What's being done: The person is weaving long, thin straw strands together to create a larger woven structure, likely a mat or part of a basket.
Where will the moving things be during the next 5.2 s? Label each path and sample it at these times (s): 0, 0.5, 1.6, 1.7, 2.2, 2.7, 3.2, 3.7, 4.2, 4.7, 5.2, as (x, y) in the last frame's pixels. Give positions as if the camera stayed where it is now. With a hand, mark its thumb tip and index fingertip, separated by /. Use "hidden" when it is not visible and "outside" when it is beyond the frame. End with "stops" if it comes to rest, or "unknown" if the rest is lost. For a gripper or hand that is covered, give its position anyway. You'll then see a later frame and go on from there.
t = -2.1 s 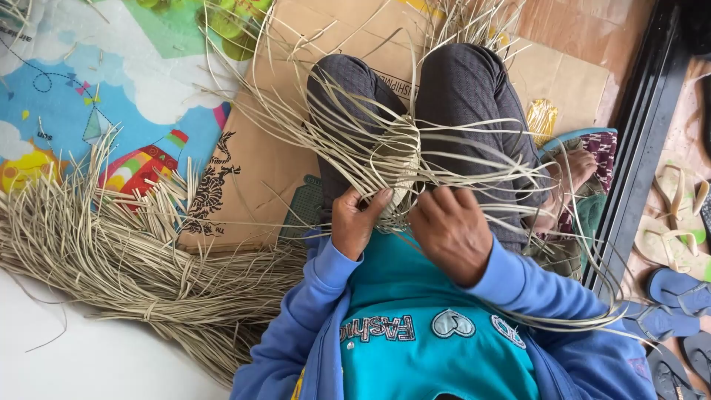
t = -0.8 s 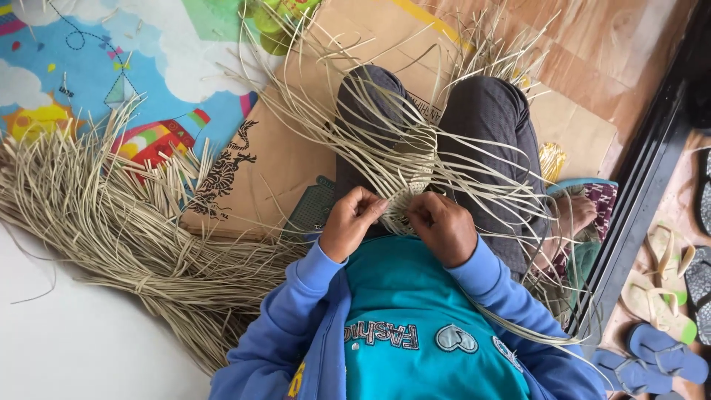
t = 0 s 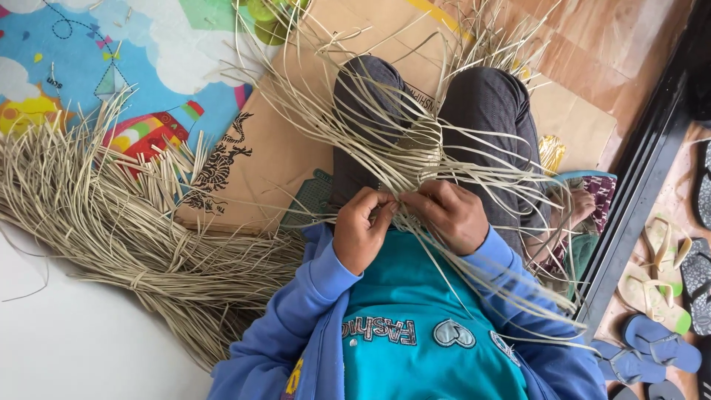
right hand: (409, 202)/(401, 196) (399, 211)/(396, 210) (399, 186)/(398, 183) (400, 193)/(400, 187) (403, 194)/(398, 194) (414, 201)/(404, 203) (406, 191)/(404, 188) (410, 211)/(408, 209) (415, 191)/(412, 195) (409, 200)/(412, 195) (402, 215)/(410, 203)

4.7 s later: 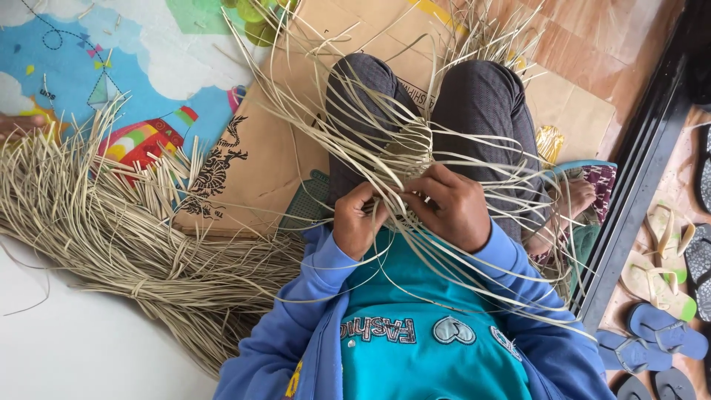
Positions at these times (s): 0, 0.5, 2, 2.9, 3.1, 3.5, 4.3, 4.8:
partly woven straw piece with loose strands: (404, 162) (399, 166) (401, 166) (396, 168) (388, 165) (400, 172) (405, 169) (416, 172)
left hand: (396, 194)/(396, 194) (388, 189)/(390, 189) (385, 161)/(384, 158) (372, 162)/(378, 182) (359, 163)/(370, 174) (383, 182)/(380, 203) (404, 204)/(402, 199) (406, 202)/(402, 199)
right hand: (404, 195)/(406, 190) (397, 210)/(405, 199) (396, 227)/(397, 220) (431, 229)/(431, 226) (547, 204)/(546, 195) (659, 211)/(670, 208) (409, 199)/(402, 193) (465, 234)/(468, 222)

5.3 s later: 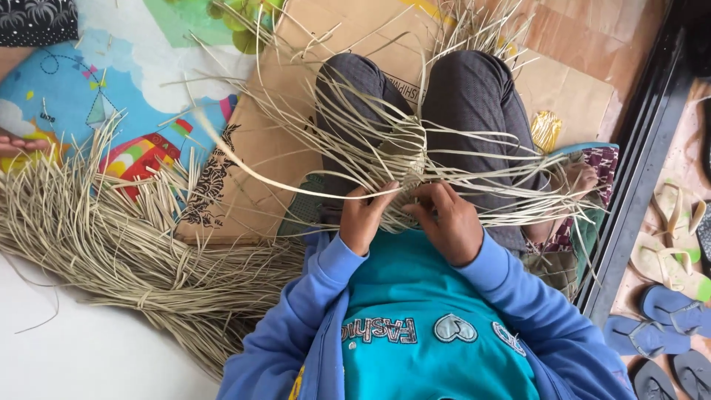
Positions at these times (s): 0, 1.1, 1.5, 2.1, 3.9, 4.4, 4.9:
left hand: (395, 185)/(396, 190) (365, 214)/(348, 200) (397, 208)/(379, 209) (380, 196)/(379, 201) (378, 201)/(380, 199) (367, 190)/(367, 192) (369, 197)/(371, 196)
right hand: (406, 207)/(417, 193) (404, 211)/(414, 211) (404, 211)/(412, 210) (402, 210)/(412, 210) (660, 230)/(678, 253) unknown

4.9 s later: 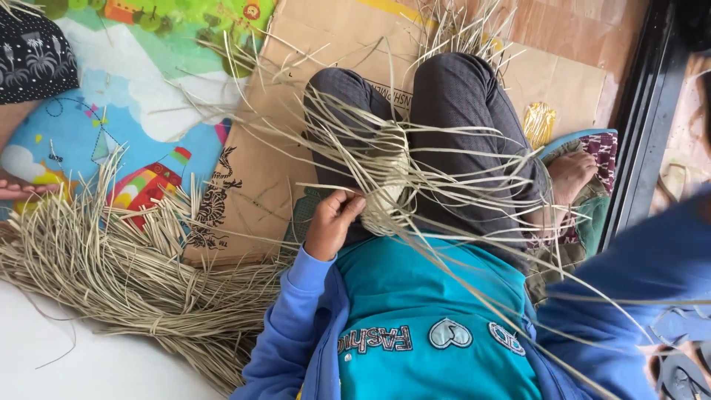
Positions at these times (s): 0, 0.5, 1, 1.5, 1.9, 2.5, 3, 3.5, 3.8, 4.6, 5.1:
left hand: (362, 201)/(365, 200) (376, 207)/(381, 209) (371, 205)/(381, 213) (369, 203)/(381, 204) (376, 207)/(381, 212) (375, 200)/(378, 207) (378, 202)/(382, 202) (376, 201)/(379, 197) (379, 199)/(384, 199) stops

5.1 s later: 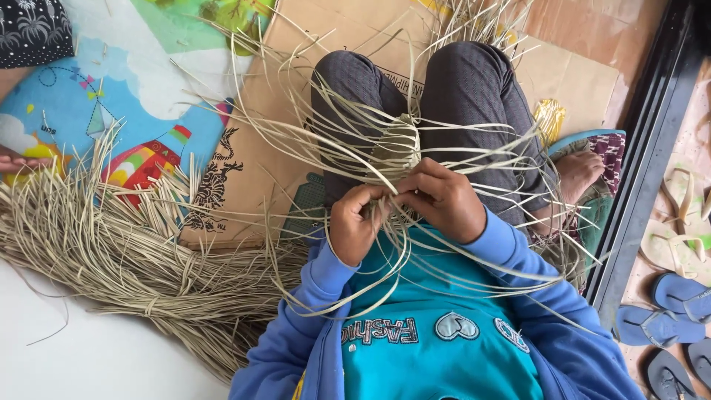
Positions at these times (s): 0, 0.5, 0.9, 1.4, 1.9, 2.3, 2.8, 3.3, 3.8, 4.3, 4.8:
partly woven straw piece with loose strands: (394, 163) (396, 166) (397, 165) (398, 166) (395, 164) (398, 167) (400, 167) (398, 164) (381, 169) (388, 172) (393, 165)
left hand: (390, 196)/(392, 194) (391, 197)/(393, 195) (393, 196)/(393, 195) (391, 193)/(390, 193) (387, 194)/(389, 200) (385, 197)/(385, 206) (392, 194)/(388, 202) (397, 184)/(387, 203) (368, 167)/(360, 185) (372, 171)/(371, 195) (387, 184)/(375, 198)
right hand: (396, 196)/(398, 192) (403, 214)/(397, 212) (397, 211)/(398, 208) (390, 213)/(395, 205) (377, 184)/(389, 177) (394, 184)/(411, 194) (405, 211)/(409, 214) (378, 234)/(383, 200) (660, 189)/(666, 170) (677, 252)/(658, 262) (393, 219)/(388, 209)

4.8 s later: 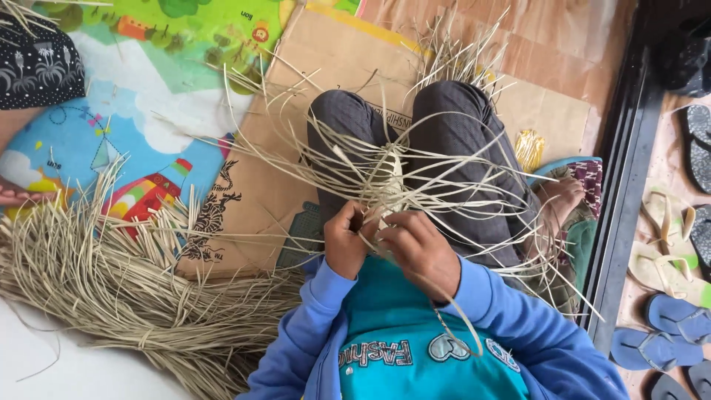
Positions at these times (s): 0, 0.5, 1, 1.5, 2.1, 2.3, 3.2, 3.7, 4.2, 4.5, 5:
left hand: (380, 212)/(369, 225) (378, 208)/(374, 220) (359, 182)/(352, 189) (242, 155)/(270, 146) (361, 207)/(367, 210) (362, 209)/(367, 208) (379, 220)/(382, 219) (379, 220)/(382, 224) (375, 218)/(375, 218) (380, 222)/(380, 213) (382, 223)/(380, 216)
right hand: (385, 242)/(381, 232) (397, 221)/(398, 215) (381, 245)/(384, 237) (383, 251)/(388, 239) (531, 206)/(518, 201) (576, 209)/(575, 197) (383, 233)/(388, 226) (384, 233)/(389, 225) (391, 221)/(393, 217) (390, 217)/(387, 212) (397, 216)/(397, 214)

